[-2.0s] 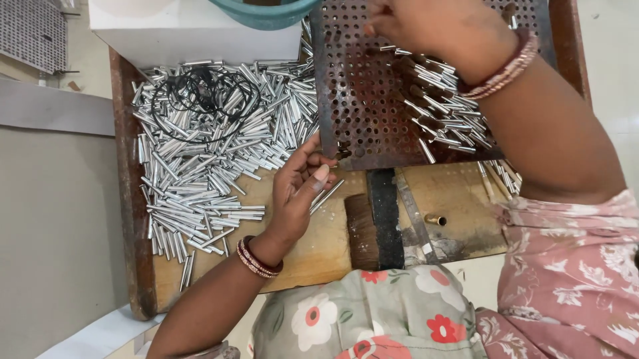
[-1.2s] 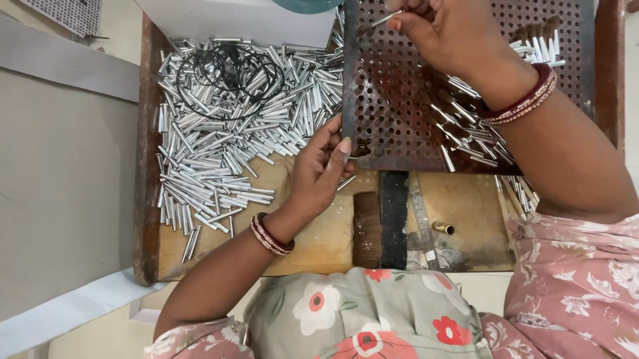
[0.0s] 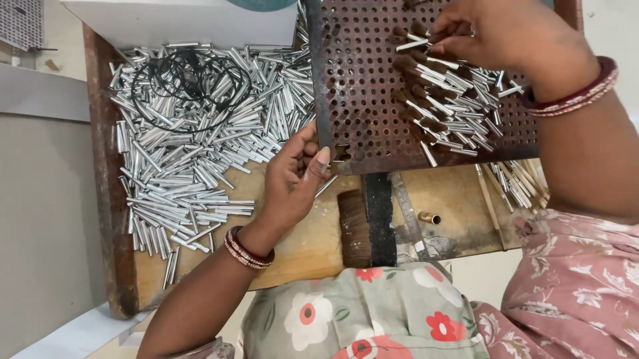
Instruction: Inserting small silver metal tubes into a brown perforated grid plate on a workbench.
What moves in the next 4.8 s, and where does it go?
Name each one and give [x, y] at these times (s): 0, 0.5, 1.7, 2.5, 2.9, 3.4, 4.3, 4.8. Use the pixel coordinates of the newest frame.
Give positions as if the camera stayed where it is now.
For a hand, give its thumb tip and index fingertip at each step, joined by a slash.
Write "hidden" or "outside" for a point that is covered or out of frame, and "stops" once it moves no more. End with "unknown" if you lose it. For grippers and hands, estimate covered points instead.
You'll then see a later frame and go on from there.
silver tube with brown bristles: hidden [365, 55] [365, 59] [360, 30] [348, 33] hidden hidden hidden
silver tube with brown bristles: hidden [346, 89] [346, 89] [346, 89] [346, 89] [346, 89] [346, 89] [346, 65]
right hand: [436, 49]/[439, 28] [398, 59]/[397, 43] [363, 52]/[376, 43] [378, 16]/[380, 20] [350, 24]/[366, 7] [368, 83]/[373, 74] [329, 36]/[360, 18] [352, 71]/[337, 46]

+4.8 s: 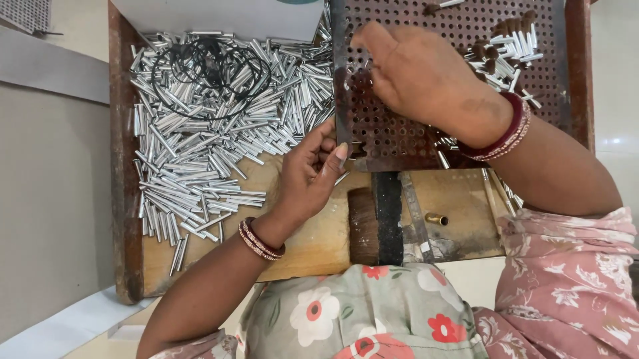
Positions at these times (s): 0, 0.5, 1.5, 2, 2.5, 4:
silver tube with brown bristles: [365, 63] [367, 39] hidden hidden hidden hidden
silver tube with brown bristles: [445, 5] [442, 4] [436, 4] [430, 25] hidden hidden
right hand: [375, 68]/[363, 42] [389, 30]/[389, 30] [458, 13]/[457, 14] [453, 9]/[457, 15] [413, 17]/[433, 11] [372, 18]/[382, 10]

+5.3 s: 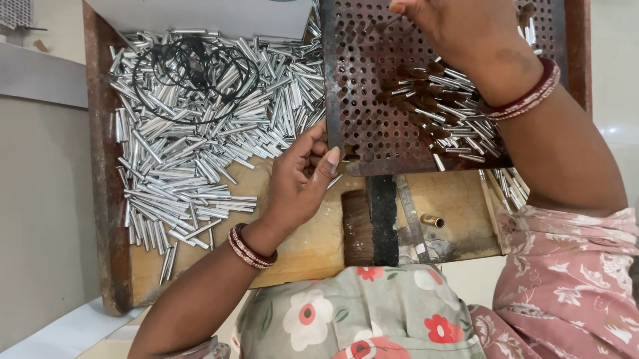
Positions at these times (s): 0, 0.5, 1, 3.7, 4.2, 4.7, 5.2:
silver tube with brown bristles: hidden hidden hidden hidden [432, 71] [416, 33] [401, 31]
right hand: [405, 8]/[413, 3] [394, 12]/[407, 7] [419, 42]/[429, 40] [392, 18]/[419, 6] [456, 79]/[465, 71] [436, 25]/[444, 21] [409, 22]/[429, 14]

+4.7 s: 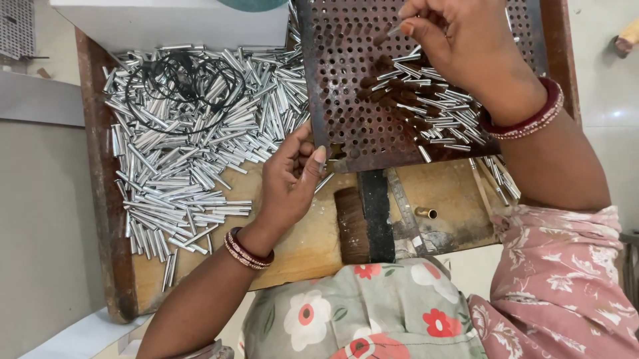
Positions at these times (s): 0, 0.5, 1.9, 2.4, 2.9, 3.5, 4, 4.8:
silver tube with brown bristles: hidden hidden [404, 4] [392, 19] hidden hidden hidden hidden
silver tube with brown bristles: hidden hidden [417, 50] [417, 50] [408, 45] [398, 41] [391, 31] hidden
right hand: [405, 24]/[413, 20] [380, 23]/[400, 14] [420, 14]/[428, 14] [414, 12]/[418, 10] [368, 15]/outside [416, 43]/[423, 35] [414, 22]/[415, 21] unknown

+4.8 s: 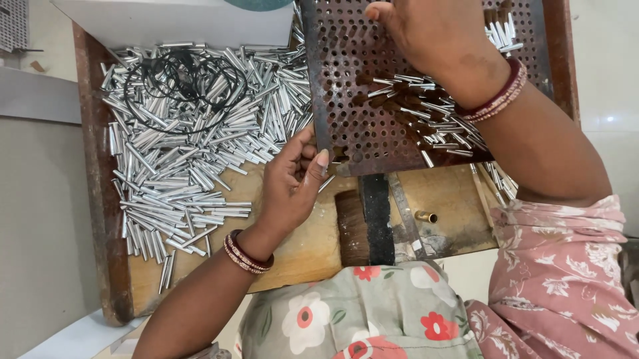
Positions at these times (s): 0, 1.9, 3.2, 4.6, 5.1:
silver tube with brown bristles: [375, 94] [375, 94] [375, 94] [375, 94] [377, 36]

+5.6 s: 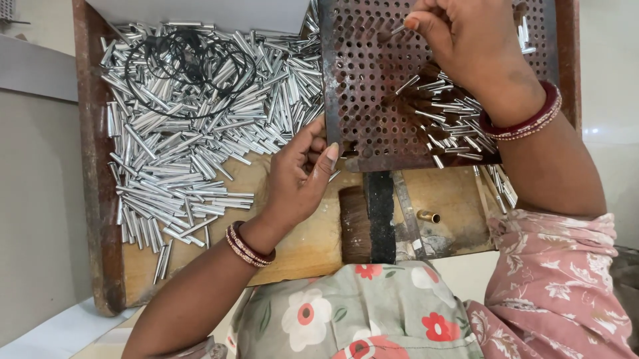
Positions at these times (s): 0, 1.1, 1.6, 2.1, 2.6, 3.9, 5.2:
silver tube with brown bristles: [404, 86] [377, 33] [361, 37] hidden hidden hidden hidden
silver tube with brown bristles: hidden hidden hidden hidden hidden [389, 90] [348, 49]
right hand: [412, 18]/[423, 21] [405, 34]/[407, 32] [378, 24]/[389, 24] [434, 40]/[437, 32] [438, 81]/[442, 69] [364, 40]/[395, 26] [349, 39]/[378, 31]

